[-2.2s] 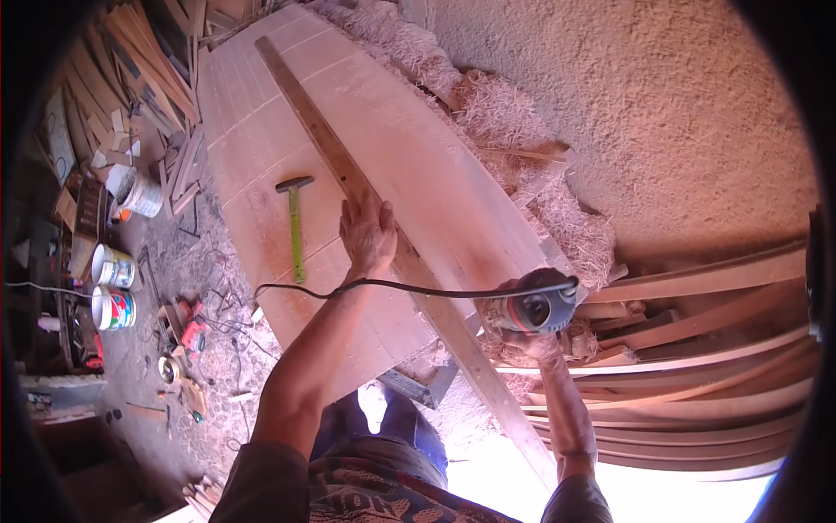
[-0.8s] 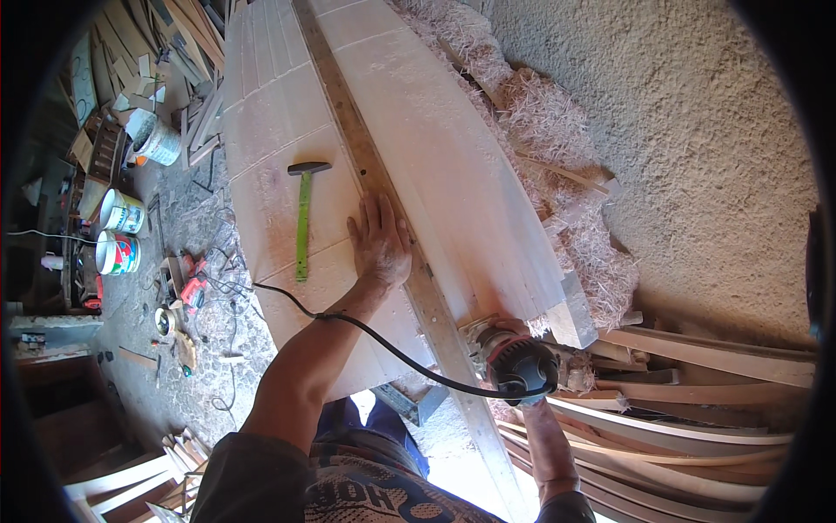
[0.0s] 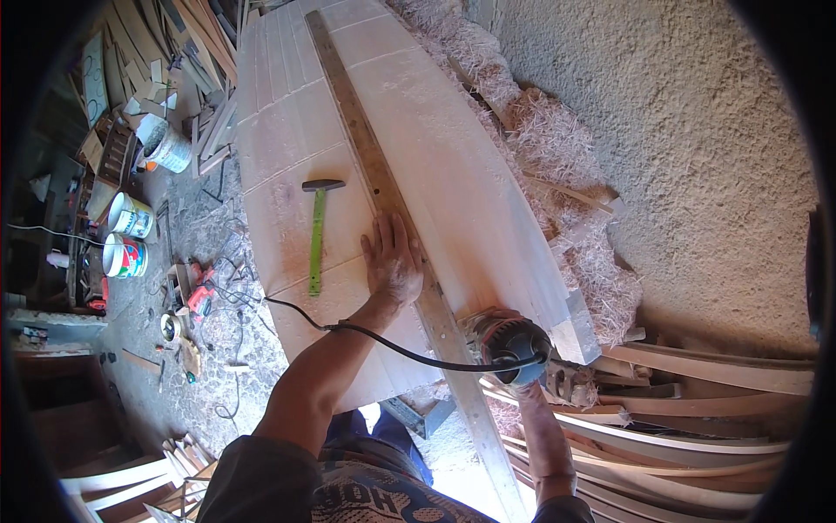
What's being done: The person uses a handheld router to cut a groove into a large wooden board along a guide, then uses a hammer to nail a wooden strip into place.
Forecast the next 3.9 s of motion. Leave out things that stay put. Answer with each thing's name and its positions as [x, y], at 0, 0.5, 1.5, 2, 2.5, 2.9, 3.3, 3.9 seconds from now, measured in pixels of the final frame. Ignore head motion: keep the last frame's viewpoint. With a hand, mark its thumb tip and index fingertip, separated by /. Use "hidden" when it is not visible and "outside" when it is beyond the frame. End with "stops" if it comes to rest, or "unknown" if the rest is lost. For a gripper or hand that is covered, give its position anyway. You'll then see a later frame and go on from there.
corded handheld router: [509, 344] [498, 322] [474, 257] [458, 224] [446, 198] [436, 176] [425, 152] [413, 124]
right hand: [532, 337]/[501, 319] [477, 327]/[479, 303] [442, 286]/[452, 246] [430, 252]/[441, 213] [420, 229]/[432, 193] [413, 210]/[423, 168] [404, 185]/[417, 152] [396, 159]/[402, 127]

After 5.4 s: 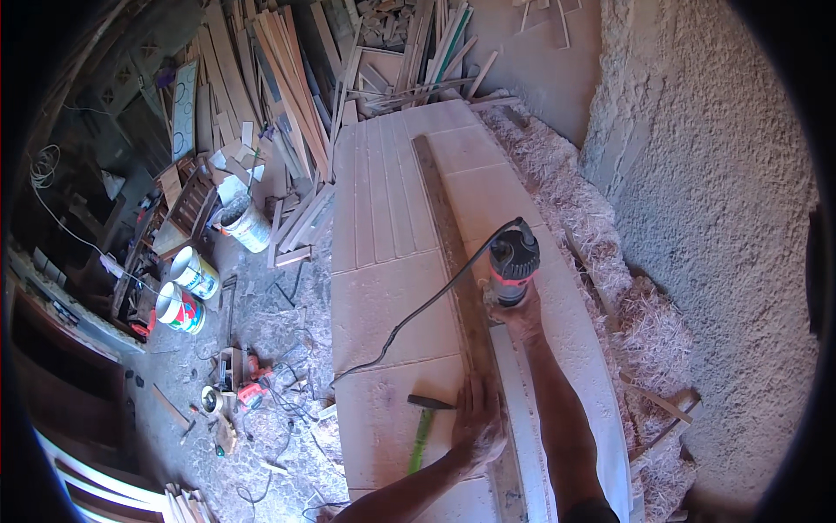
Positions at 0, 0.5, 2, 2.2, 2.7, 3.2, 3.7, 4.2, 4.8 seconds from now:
corded handheld router: [511, 267] [503, 246] [495, 199] [494, 196] [492, 193] [491, 193] [498, 209] [520, 266] [553, 390]
right hand: [492, 308]/[505, 269] [485, 283]/[499, 247] [474, 241]/[488, 211] [473, 238]/[486, 210] [471, 232]/[486, 204] [471, 232]/[486, 204] [474, 248]/[490, 215] [495, 305]/[508, 271] [517, 421]/[537, 385]

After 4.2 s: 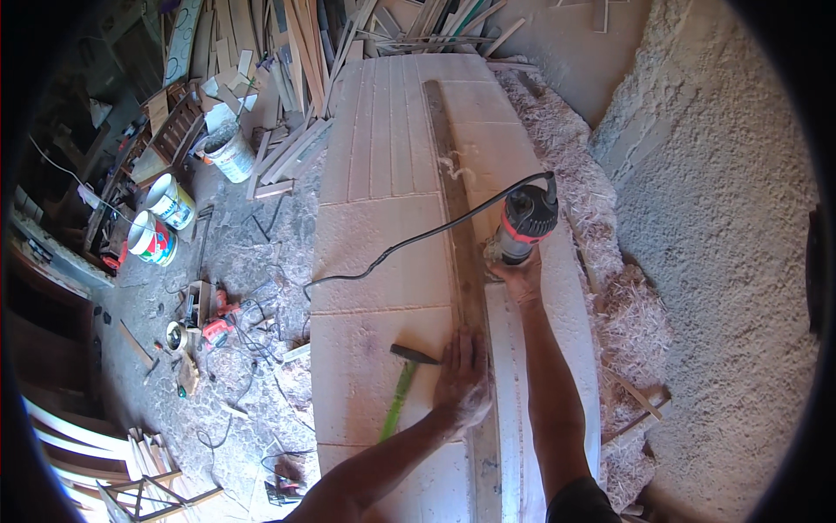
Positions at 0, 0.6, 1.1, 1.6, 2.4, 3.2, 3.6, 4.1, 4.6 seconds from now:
corded handheld router: [522, 226] [542, 363] [541, 483] outside outside [358, 490] [357, 484] [359, 486] [368, 495]
left hand: [489, 369]/[477, 335] [483, 360]/[474, 327] [481, 352]/[471, 322] [478, 345]/[469, 314] outside/[495, 507] [330, 456]/[329, 452] [334, 455]/[331, 443] [333, 476]/[328, 436] [343, 477]/[365, 458]
right hand: [491, 262]/[509, 228] [500, 386]/[525, 351] [529, 486]/[523, 455] outside outside outside/[379, 508] outside/[388, 503] [377, 510]/[392, 485] outside/[412, 504]

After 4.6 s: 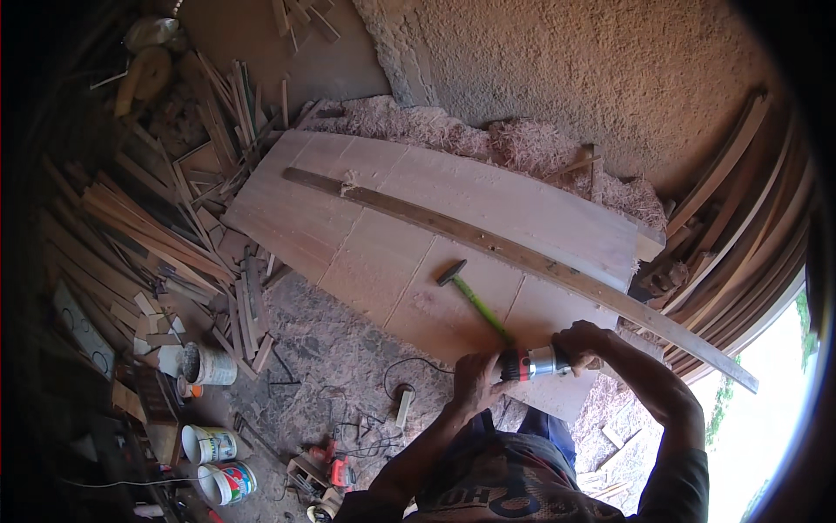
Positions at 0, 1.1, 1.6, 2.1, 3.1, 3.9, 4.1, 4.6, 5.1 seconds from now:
green-handled hammer: [478, 303] [478, 303] [478, 303] [478, 303] [478, 303] [470, 295] [467, 279] [391, 189] [369, 192]
long wooden guide strip: [503, 250] [503, 250] [474, 242] [478, 249] [518, 263] [454, 250] [457, 250] [438, 241] [444, 239]
left hand: [512, 382]/[503, 349] [419, 237]/[410, 234] [397, 201]/[366, 195] [359, 201]/[339, 198] [400, 212]/[379, 208] [422, 235]/[400, 231] [430, 239]/[408, 237] [432, 240]/[419, 229] [431, 242]/[421, 234]
right hand: [579, 374]/[562, 348] [514, 316]/[513, 294] [629, 302]/[631, 282] [636, 346]/[641, 319] [629, 315]/[628, 309] [478, 306]/[478, 291] [477, 290]/[477, 278] [389, 196]/[389, 198] [369, 197]/[369, 195]

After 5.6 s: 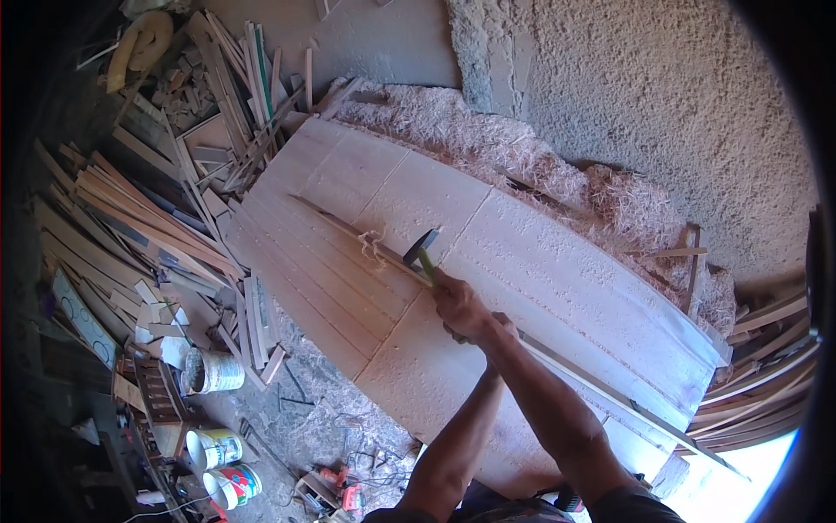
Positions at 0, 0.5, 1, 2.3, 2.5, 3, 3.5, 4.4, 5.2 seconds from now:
green-handled hammer: [432, 275] [521, 293] [685, 410] [677, 416] [612, 447] [573, 424] [579, 435] stops
long wooden guide strip: [525, 339] [548, 356] [588, 379] [594, 387] [600, 381] [613, 374] [605, 375] [627, 362] [605, 342]
left hand: [503, 330]/[493, 318] [501, 291]/[480, 277] [559, 375]/[556, 350] [573, 382]/[577, 369] [580, 380]/[586, 360] [580, 368]/[588, 336] [480, 282]/[434, 266] [519, 257]/[480, 231] [510, 267]/[469, 246]
right hand: [437, 286]/[432, 262] [527, 323]/[531, 311] [683, 418]/[685, 409] [671, 430]/[670, 408] [613, 459]/[614, 435] [575, 433]/[579, 415] [666, 430]/[691, 404] [677, 423]/[696, 402] [683, 420]/[699, 399]

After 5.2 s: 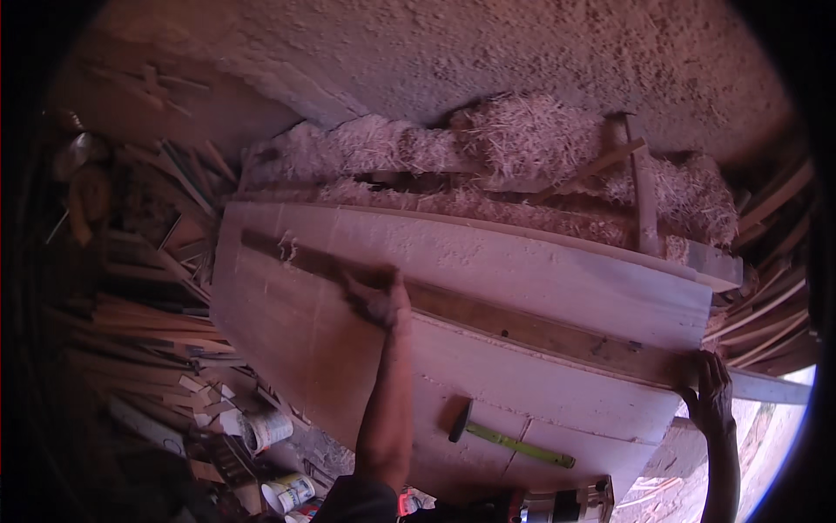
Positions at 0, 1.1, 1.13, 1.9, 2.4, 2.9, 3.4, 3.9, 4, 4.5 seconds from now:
long wooden guide strip: [512, 327] [501, 328] [502, 329] [497, 328] [520, 342] [527, 345] [526, 344] [550, 343] [553, 343] [567, 344]
left hand: [395, 273]/[341, 274] [403, 277]/[358, 279] [403, 277]/[358, 279] [401, 275]/[357, 280] [369, 276]/[343, 276] [375, 275]/[344, 275] [375, 273]/[344, 272] [551, 287]/[535, 249] [560, 287]/[543, 247] [560, 291]/[551, 254]
right hand: [677, 390]/[697, 356] [691, 416]/[711, 362] [691, 416]/[712, 362] [683, 396]/[702, 358] [672, 395]/[691, 360] [672, 397]/[693, 364] [674, 395]/[694, 363] [672, 392]/[691, 362] [672, 392]/[692, 363] [620, 404]/[634, 377]

